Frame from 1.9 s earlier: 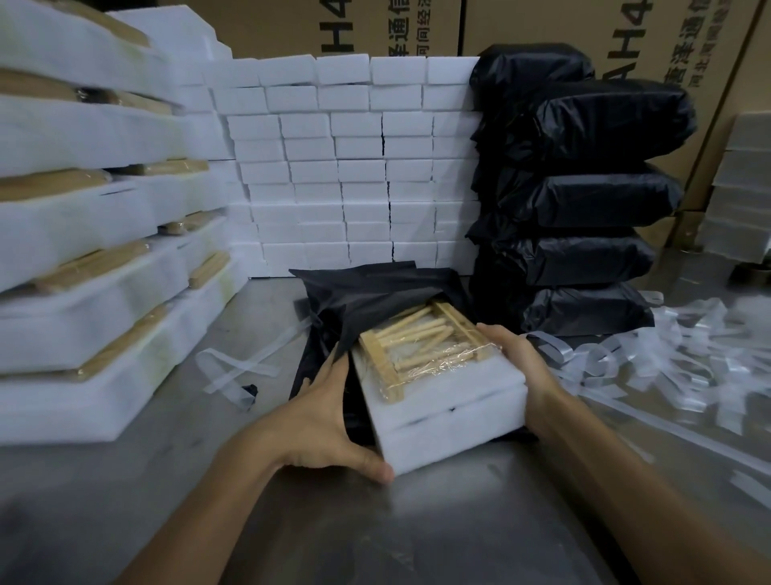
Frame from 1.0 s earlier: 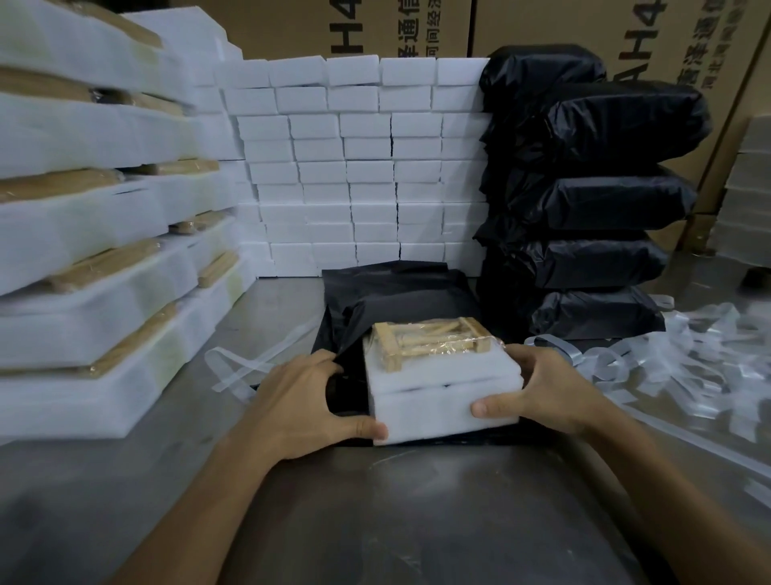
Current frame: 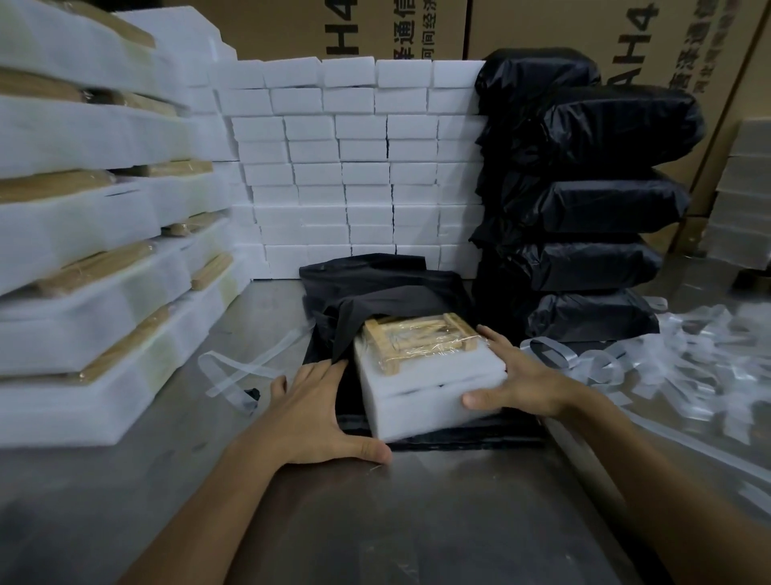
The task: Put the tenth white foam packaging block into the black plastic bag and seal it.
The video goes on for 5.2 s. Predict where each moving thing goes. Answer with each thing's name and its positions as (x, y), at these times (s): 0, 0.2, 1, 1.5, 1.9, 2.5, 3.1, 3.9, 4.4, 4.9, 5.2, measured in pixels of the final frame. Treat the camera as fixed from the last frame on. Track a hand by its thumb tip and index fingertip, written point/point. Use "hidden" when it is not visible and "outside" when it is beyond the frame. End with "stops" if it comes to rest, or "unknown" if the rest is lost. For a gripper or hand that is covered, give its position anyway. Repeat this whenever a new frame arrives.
white foam block with wrapped wooden frame: (430, 376) (427, 375) (424, 352) (414, 364) (409, 367) (388, 358) (382, 329) hidden hidden hidden hidden
black plastic mailer bag: (385, 303) (384, 303) (394, 300) (397, 311) (400, 319) (388, 321) (379, 325) (391, 329) (384, 327) (385, 324) (388, 321)
left hand: (388, 453)/(360, 355) (391, 452)/(358, 350) (389, 395)/(348, 387) (387, 402)/(360, 348) (369, 380)/(337, 396) (434, 409)/(422, 409) (437, 404)/(427, 406) (433, 409)/(420, 389) (427, 403)/(428, 389) (429, 403)/(422, 392) (430, 403)/(423, 398)
right hand: (465, 403)/(458, 342) (459, 391)/(441, 323) (455, 399)/(459, 351) (426, 400)/(442, 345) (438, 374)/(470, 369) (406, 359)/(406, 300) (405, 320)/(399, 278) (430, 363)/(421, 360) (412, 328)/(401, 287) (419, 311)/(413, 309) (420, 335)/(412, 333)

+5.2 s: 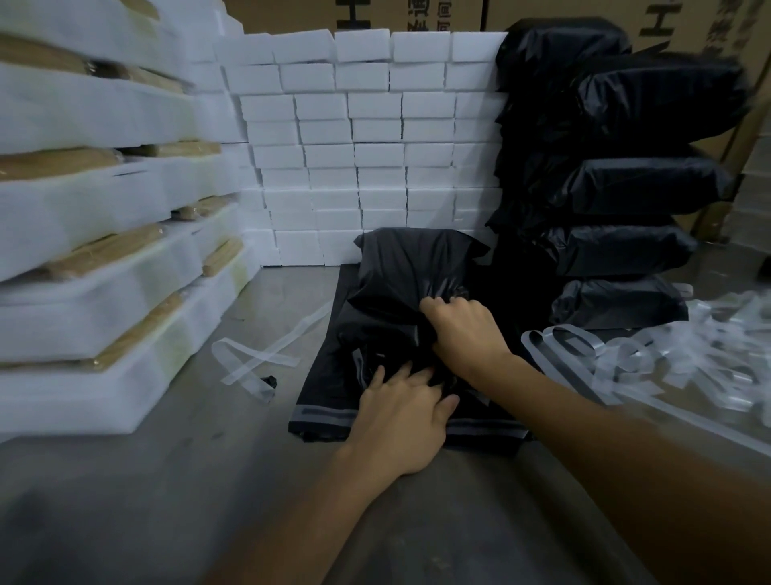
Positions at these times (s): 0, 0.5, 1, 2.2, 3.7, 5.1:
black plastic mailer bag: (407, 308) (408, 313) (416, 318) (426, 349) (416, 363) (417, 355)
translucent adhesive liner strip: hidden hidden hidden (428, 460) (421, 499) (431, 482)
left hand: (453, 392)/(444, 386) (447, 384)/(438, 376) (372, 372)/(362, 342) (418, 240)/(412, 226) (399, 267)/(393, 283) (325, 382)/(367, 366)
right hand: (441, 321)/(433, 320) (445, 360)/(422, 324) (465, 370)/(470, 311) (430, 246)/(425, 233) (427, 290)/(451, 282) (518, 372)/(477, 360)

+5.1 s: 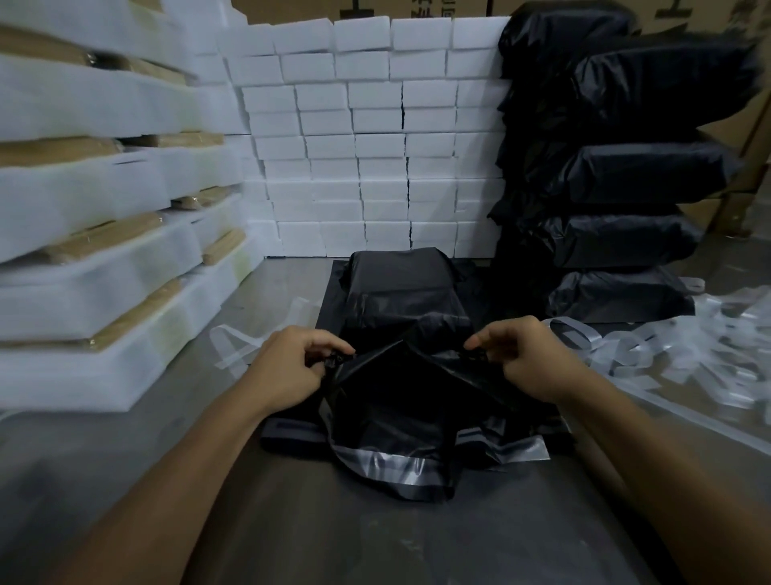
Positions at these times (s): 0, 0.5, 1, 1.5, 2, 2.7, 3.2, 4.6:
black plastic mailer bag: (407, 344) (403, 328) (384, 314) (383, 319) (387, 316) (397, 323) (399, 323) (408, 309)
translucent adhesive liner strip: (416, 469) (397, 431) (372, 349) (351, 277) hidden hidden hidden hidden
right hand: (510, 364)/(467, 350) (513, 373)/(464, 346) (451, 348)/(442, 305) (472, 310)/(440, 295) (469, 296)/(482, 330) (476, 302)/(473, 309) (500, 284)/(494, 311) (520, 272)/(509, 277)

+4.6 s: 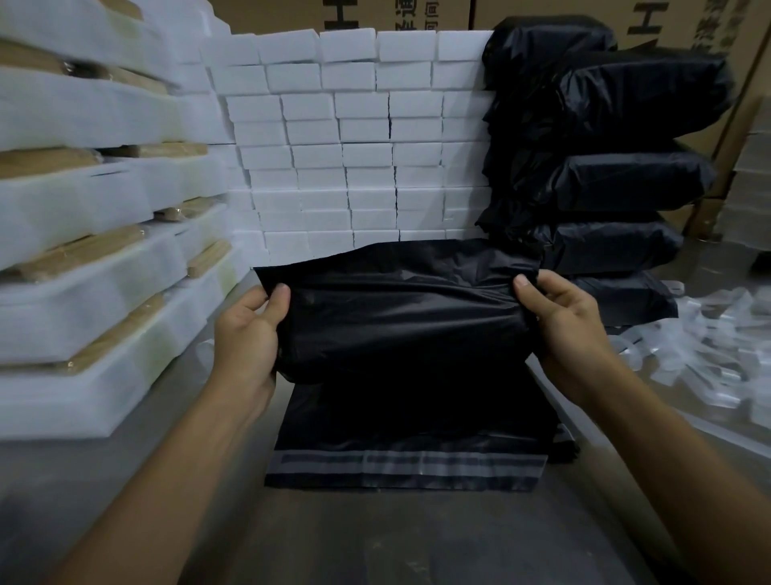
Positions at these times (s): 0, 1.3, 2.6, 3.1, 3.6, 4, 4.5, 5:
black plastic mailer bag: (404, 320) (406, 340) (394, 339) (412, 339) (417, 342) stops
translucent adhesive liner strip: hidden hidden (394, 332) (425, 333) (429, 330) (425, 332) stops
left hand: (289, 286)/(307, 295) (267, 296)/(288, 325) (287, 357)/(305, 325) (287, 357)/(307, 316) (286, 351)/(311, 319) (282, 345)/(299, 316) (283, 334)/(300, 315) (285, 334)/(297, 310)
right hand: (514, 280)/(503, 285) (516, 306)/(501, 318) (487, 298)/(478, 286) (287, 341)/(285, 326) (292, 336)/(299, 335) (291, 344)/(291, 320) (289, 325)/(292, 322) (294, 321)/(299, 327)

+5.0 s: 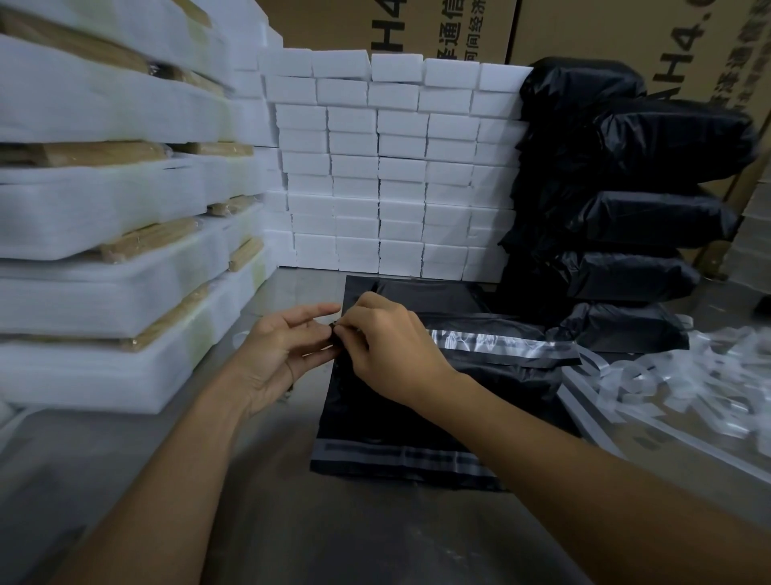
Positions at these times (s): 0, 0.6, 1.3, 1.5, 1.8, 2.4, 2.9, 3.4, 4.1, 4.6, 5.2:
black plastic mailer bag: (451, 353) (452, 350) (462, 350) (465, 349) (465, 349) (428, 351) (445, 348) (448, 353) (440, 358) (441, 363) (444, 367)
translucent adhesive liner strip: (460, 343) (465, 345) (477, 350) (477, 350) (478, 350) (448, 320) (548, 314) (597, 355) hidden hidden hidden
left hand: (330, 332)/(340, 311) (332, 332)/(347, 313) (347, 317)/(354, 312) (357, 305)/(355, 297) (358, 323)/(353, 298) (352, 342)/(356, 308) (352, 343)/(357, 309) (350, 340)/(355, 304) (367, 379)/(373, 340) (356, 341)/(374, 337) (344, 314)/(358, 305)
right hand: (343, 320)/(343, 327) (366, 294)/(364, 307) (383, 289)/(380, 303) (379, 294)/(377, 308) (378, 296)/(376, 309) (466, 314)/(457, 300) (593, 312)/(576, 292) (594, 363)/(623, 326) (517, 367)/(513, 369) (528, 343)/(516, 349) (555, 323)/(541, 321)

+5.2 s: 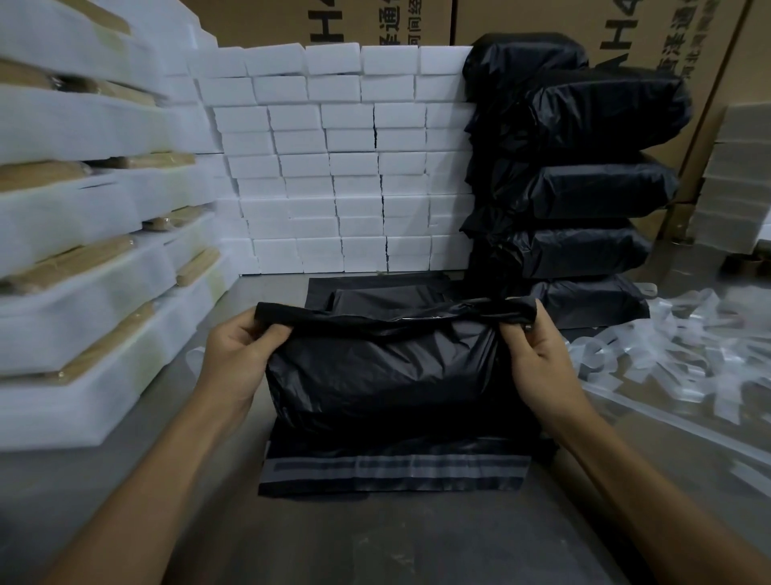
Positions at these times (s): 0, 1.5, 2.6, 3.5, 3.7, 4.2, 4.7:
left hand: (288, 320)/(297, 310) (287, 326)/(295, 340) (301, 329)/(281, 366) (379, 348)/(391, 317) (379, 343)/(352, 299) (364, 338)/(354, 339) (371, 342)/(371, 337)
right hand: (501, 307)/(487, 306) (499, 317)/(487, 341) (492, 322)/(485, 331) (405, 353)/(396, 329) (406, 356)/(422, 308) (421, 385)/(443, 340) (428, 391)/(430, 359)

